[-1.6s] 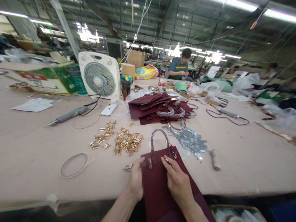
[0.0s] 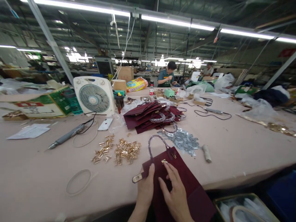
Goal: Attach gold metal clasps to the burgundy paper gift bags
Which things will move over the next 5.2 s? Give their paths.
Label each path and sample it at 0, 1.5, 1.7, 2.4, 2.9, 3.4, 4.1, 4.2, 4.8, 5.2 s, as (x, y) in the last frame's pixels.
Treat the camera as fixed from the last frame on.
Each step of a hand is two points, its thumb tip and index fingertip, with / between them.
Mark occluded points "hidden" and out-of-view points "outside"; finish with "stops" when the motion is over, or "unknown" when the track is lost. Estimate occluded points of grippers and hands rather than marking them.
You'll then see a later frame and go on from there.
burgundy gift bag with beige inner side: (172, 187) (181, 188) (170, 189) (158, 186) (159, 187) (158, 190) stops
left hand: (153, 164)/(153, 164) (163, 167)/(147, 147) (147, 162)/(135, 148) (145, 158)/(139, 145) (169, 158)/(164, 156) (169, 158)/(164, 160) (167, 161)/(163, 160) (166, 160)/(162, 160) (168, 163)/(163, 163) (167, 161)/(163, 164)
right hand: (163, 178)/(165, 163) (218, 192)/(207, 168) (200, 176)/(190, 159) (172, 157)/(168, 153) (173, 158)/(170, 155) (172, 159)/(169, 156) (172, 159)/(168, 156) (172, 159)/(168, 156) (173, 162)/(169, 158) (173, 162)/(170, 159)

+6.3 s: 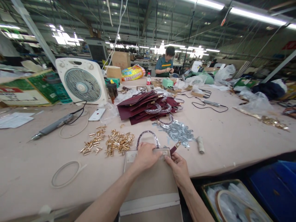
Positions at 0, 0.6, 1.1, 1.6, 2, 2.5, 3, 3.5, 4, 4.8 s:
burgundy gift bag with beige inner side: (149, 185) (150, 181) (150, 180) (149, 181) (148, 181) (147, 181) (150, 174) stops
small silver backing plate: hidden hidden hidden hidden hidden hidden hidden hidden (177, 143) (168, 147)
left hand: (162, 152)/(156, 155) (158, 153)/(157, 145) (137, 159)/(136, 151) (144, 160)/(147, 154) (143, 161)/(148, 154) (134, 159)/(131, 147) (135, 157)/(130, 146) (153, 157)/(155, 149) (161, 157)/(162, 149) (165, 154)/(166, 151)
right hand: (166, 157)/(164, 152) (166, 152)/(169, 145) (167, 151)/(180, 142) (154, 156)/(150, 153) (151, 157)/(148, 155) (151, 159)/(150, 155) (172, 157)/(170, 150) (183, 146)/(181, 141) (177, 144)/(177, 141) (172, 146)/(170, 144)

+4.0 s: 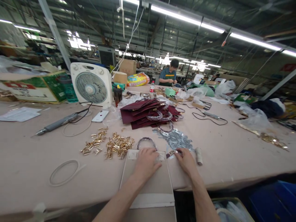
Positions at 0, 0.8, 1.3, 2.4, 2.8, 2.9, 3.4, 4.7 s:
small silver backing plate: (176, 152) (168, 154) (164, 158) stops
small silver backing plate: hidden hidden hidden hidden hidden hidden (180, 151) (161, 154)
left hand: (160, 165)/(161, 156) (164, 161)/(165, 159) (165, 163)/(163, 152) (165, 163)/(163, 153) (164, 162)/(163, 152) (164, 162)/(163, 153) (158, 163)/(160, 153) (147, 166)/(146, 156)
right hand: (177, 152)/(176, 150) (171, 154)/(169, 152) (168, 157)/(165, 155) (164, 157)/(161, 156) (163, 157)/(163, 152) (165, 157)/(164, 152) (183, 151)/(180, 149) (163, 153)/(164, 150)

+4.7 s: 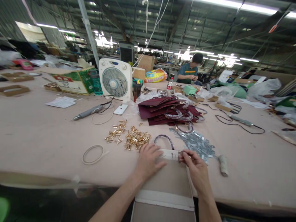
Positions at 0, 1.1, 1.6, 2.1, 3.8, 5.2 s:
burgundy gift bag with beige inner side: (165, 184) (161, 183) (162, 182) (171, 177) (165, 188) (165, 188)
small silver backing plate: (180, 155) (164, 157) (165, 158) stops
small silver backing plate: hidden hidden hidden hidden (197, 151) (150, 158)
left hand: (165, 164)/(164, 154) (162, 156)/(165, 155) (162, 157)/(164, 154) (162, 155)/(163, 150) (153, 164)/(153, 158) (155, 167)/(154, 154)
right hand: (184, 155)/(183, 152) (168, 157)/(166, 157) (169, 157)/(166, 157) (201, 161)/(197, 156) (198, 151)/(197, 151) (156, 156)/(153, 157)

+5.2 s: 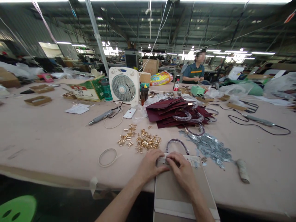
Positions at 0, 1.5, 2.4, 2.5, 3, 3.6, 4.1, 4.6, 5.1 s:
burgundy gift bag with beige inner side: (181, 192) (182, 190) (187, 186) (186, 185) (185, 187) (183, 185) stops
grey cylindrical pressing tool: (243, 171) (243, 171) (243, 171) (243, 171) (244, 167) (212, 163) (208, 164) (203, 157) (207, 159)
left hand: (169, 170)/(167, 157) (167, 168)/(167, 156) (176, 168)/(181, 162) (187, 175)/(193, 166) (202, 176)/(201, 165) (200, 174)/(199, 164) (200, 173)/(200, 165) (200, 170)/(196, 155) (203, 172)/(194, 155)
right hand: (169, 159)/(166, 159) (165, 158)/(163, 157) (242, 173)/(245, 168) (248, 168)/(262, 167) (250, 166)/(249, 162) (227, 157)/(218, 157) (218, 158)/(211, 162) (203, 144)/(200, 151) (218, 148)/(212, 155)

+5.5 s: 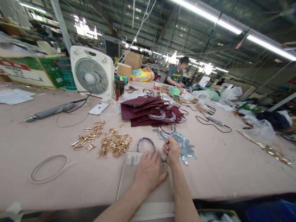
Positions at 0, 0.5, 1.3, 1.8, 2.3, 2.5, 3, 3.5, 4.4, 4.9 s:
burgundy gift bag with beige inner side: (146, 190) (146, 189) (146, 190) (144, 193) (146, 193) (147, 192) (147, 191) (145, 191) (144, 196) (144, 195)
grey cylindrical pressing tool: (169, 152) (170, 154) (171, 159) (171, 162) (171, 161) (159, 162) (157, 160) (149, 153) (152, 155) (154, 160)
left hand: (168, 172)/(163, 156) (167, 172)/(163, 156) (166, 174)/(162, 156) (148, 164)/(151, 159) (146, 165)/(150, 162) (145, 165)/(150, 162) (146, 164)/(149, 160) (145, 165)/(148, 160) (144, 169)/(146, 165) (143, 168)/(145, 163)
right hand: (171, 137)/(168, 144) (171, 142)/(169, 150) (175, 149)/(171, 158) (176, 154)/(171, 159) (177, 149)/(171, 153) (170, 152)/(163, 160) (166, 151)/(159, 158) (148, 139)/(145, 149) (154, 139)/(152, 147) (162, 149)/(155, 159)

